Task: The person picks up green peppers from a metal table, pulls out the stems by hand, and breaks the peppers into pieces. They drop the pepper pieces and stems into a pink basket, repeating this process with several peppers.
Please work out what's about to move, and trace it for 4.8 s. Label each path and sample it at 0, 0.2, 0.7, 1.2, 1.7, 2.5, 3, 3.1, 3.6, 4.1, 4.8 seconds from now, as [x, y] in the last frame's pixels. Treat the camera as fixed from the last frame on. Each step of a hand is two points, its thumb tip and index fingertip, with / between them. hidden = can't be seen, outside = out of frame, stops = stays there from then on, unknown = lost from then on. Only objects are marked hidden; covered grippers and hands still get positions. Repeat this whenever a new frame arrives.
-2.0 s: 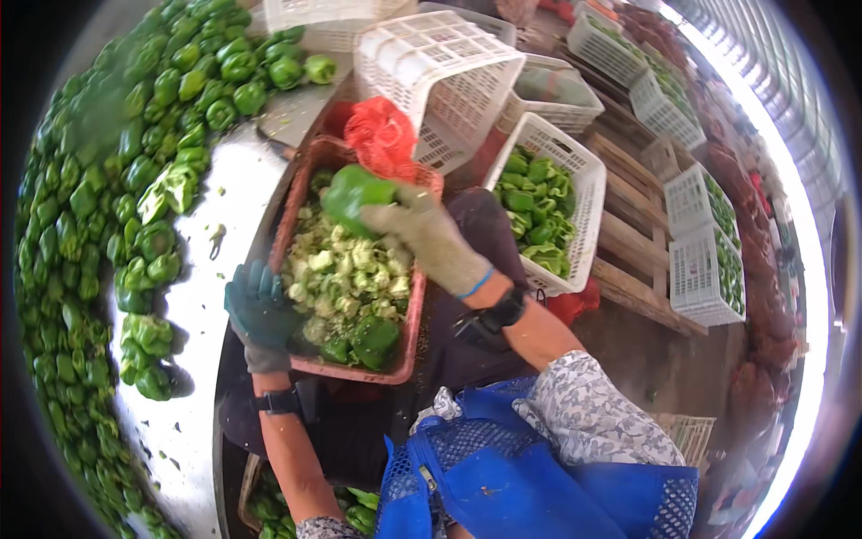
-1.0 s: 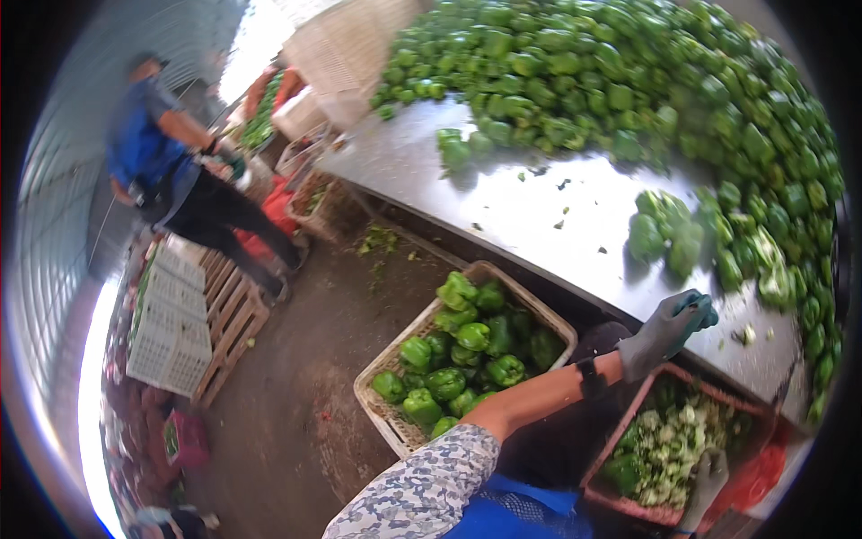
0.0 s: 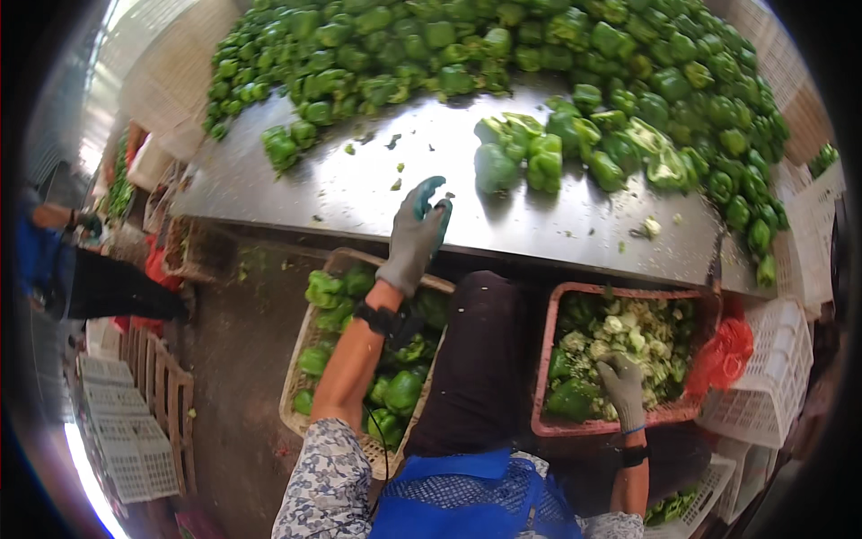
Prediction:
large green pepper half: [494, 170] [503, 166] [503, 162] [561, 217] [616, 279] [565, 251] [581, 258] [589, 263] [602, 286] [597, 348] [604, 318]
small green pepper half: hidden hidden hidden hidden hidden [613, 257] [620, 221] stops
pale pepper core with stem: hidden hidden hidden hidden hidden [557, 242] [585, 248] [592, 254] hidden hidden [666, 279]
left hand: [442, 202]/[439, 180] [509, 174]/[489, 143] [528, 173]/[493, 148] [607, 325]/[620, 262] [606, 258]/[610, 255] [559, 237]/[560, 223] [594, 267]/[575, 221] [599, 274]/[592, 225] [620, 303]/[616, 266] [589, 369]/[608, 342] [609, 325]/[631, 303]
right hand: [600, 361]/[598, 360] [606, 368]/[604, 368] [613, 354]/[617, 340] [624, 293]/[614, 275] [606, 285]/[624, 257] [616, 243]/[617, 232] [595, 256]/[608, 231] [597, 263]/[609, 235] [593, 295]/[617, 272] [599, 359]/[610, 342] [670, 282]/[658, 266]

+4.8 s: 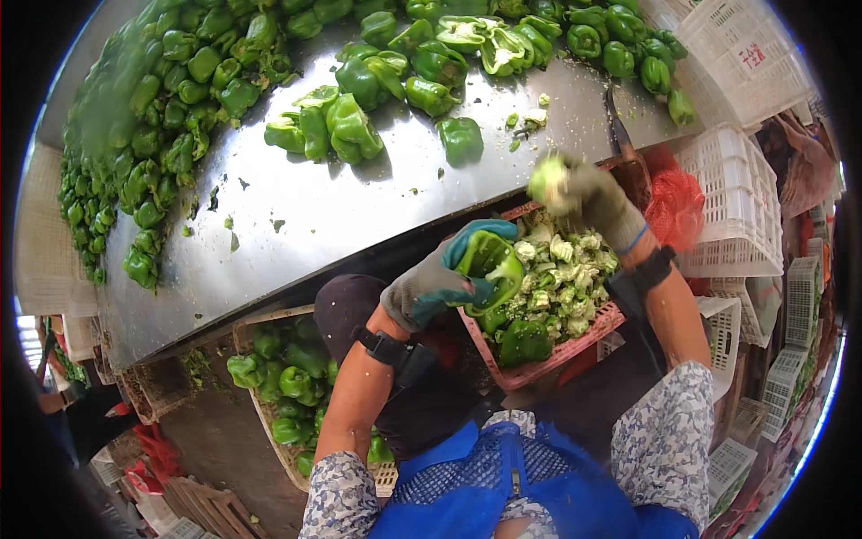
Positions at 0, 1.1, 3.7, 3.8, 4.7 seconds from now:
large green pepper half: [490, 268] [533, 244] [516, 246] [521, 251] [507, 246]
pale pepper core with stem: [550, 181] [479, 87] stops
left hand: [494, 282]/[517, 231] [549, 233]/[541, 198] [516, 222]/[528, 203] [515, 228]/[528, 215] [527, 242]/[523, 224]
right hand: [555, 184]/[533, 169] [576, 224]/[543, 218] [590, 260]/[585, 244] [543, 290]/[555, 261] [560, 270]/[565, 250]

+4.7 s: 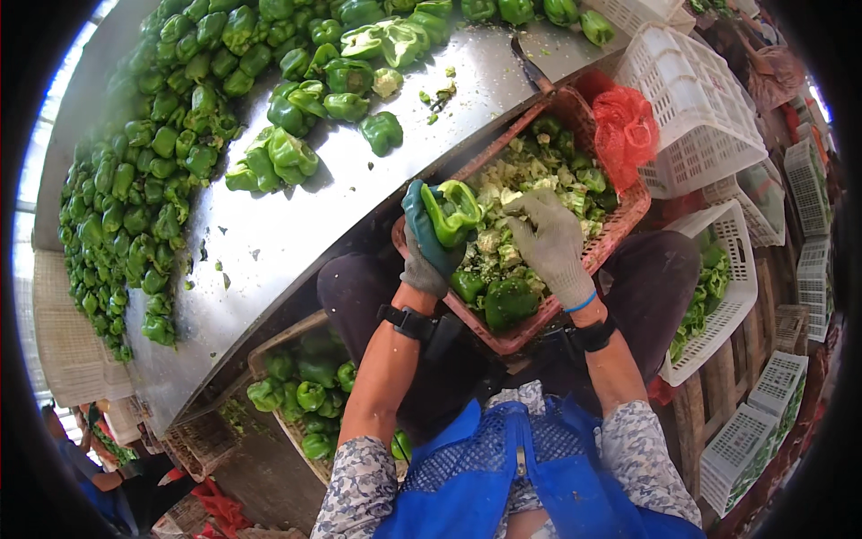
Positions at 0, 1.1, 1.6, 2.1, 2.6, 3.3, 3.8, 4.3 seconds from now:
large green pepper half: [451, 212] [487, 202] [665, 188] hidden hidden hidden hidden hidden
small green pepper half: [382, 132] [382, 132] [382, 132] [382, 132] [381, 133] [418, 133] [396, 201] hidden
left hand: [466, 201]/[462, 187] [437, 178]/[457, 157] [439, 182]/[462, 177] [449, 188]/[468, 186] [376, 193]/[403, 187] [367, 185]/[389, 175] [393, 185]/[400, 154] [417, 193]/[409, 163]
right hand: [506, 217]/[506, 197] [513, 179]/[500, 196] [666, 206]/[686, 190] [704, 185]/[701, 178] [381, 149]/[400, 109] [422, 129]/[431, 125] [412, 193]/[424, 175] [408, 190]/[420, 177]

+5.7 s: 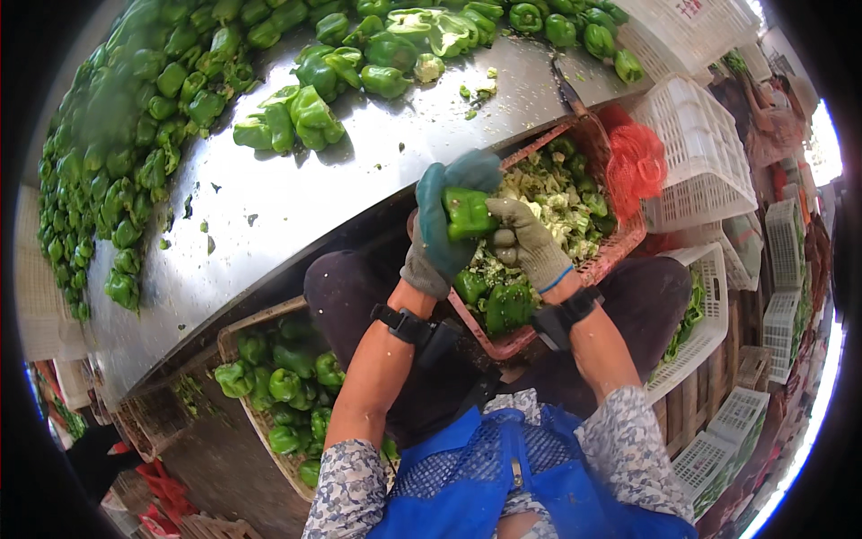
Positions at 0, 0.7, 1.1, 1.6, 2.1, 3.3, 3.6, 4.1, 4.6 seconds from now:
small green pepper half: [467, 213] [464, 222] [470, 222] [477, 220] [491, 189] [512, 199] [515, 203] [511, 207] [519, 209]
dark-bladed knife: [567, 89] [567, 89] [567, 89] [567, 89] [567, 89] [541, 218] [540, 229] [536, 235] [569, 207]
left hand: [419, 166]/[462, 155] [455, 182]/[476, 164] [476, 188]/[494, 174] [452, 176]/[477, 194] [491, 199]/[498, 186] [511, 214]/[514, 203] [511, 217]/[517, 204] [510, 218]/[515, 209] [523, 227]/[522, 211]
right hand: [497, 191]/[484, 195] [474, 211]/[479, 217] [476, 220]/[476, 223] [479, 238]/[492, 217] [500, 209]/[494, 205] [552, 248]/[553, 235] [557, 256]/[550, 255] [544, 255]/[543, 251] [574, 225]/[579, 233]

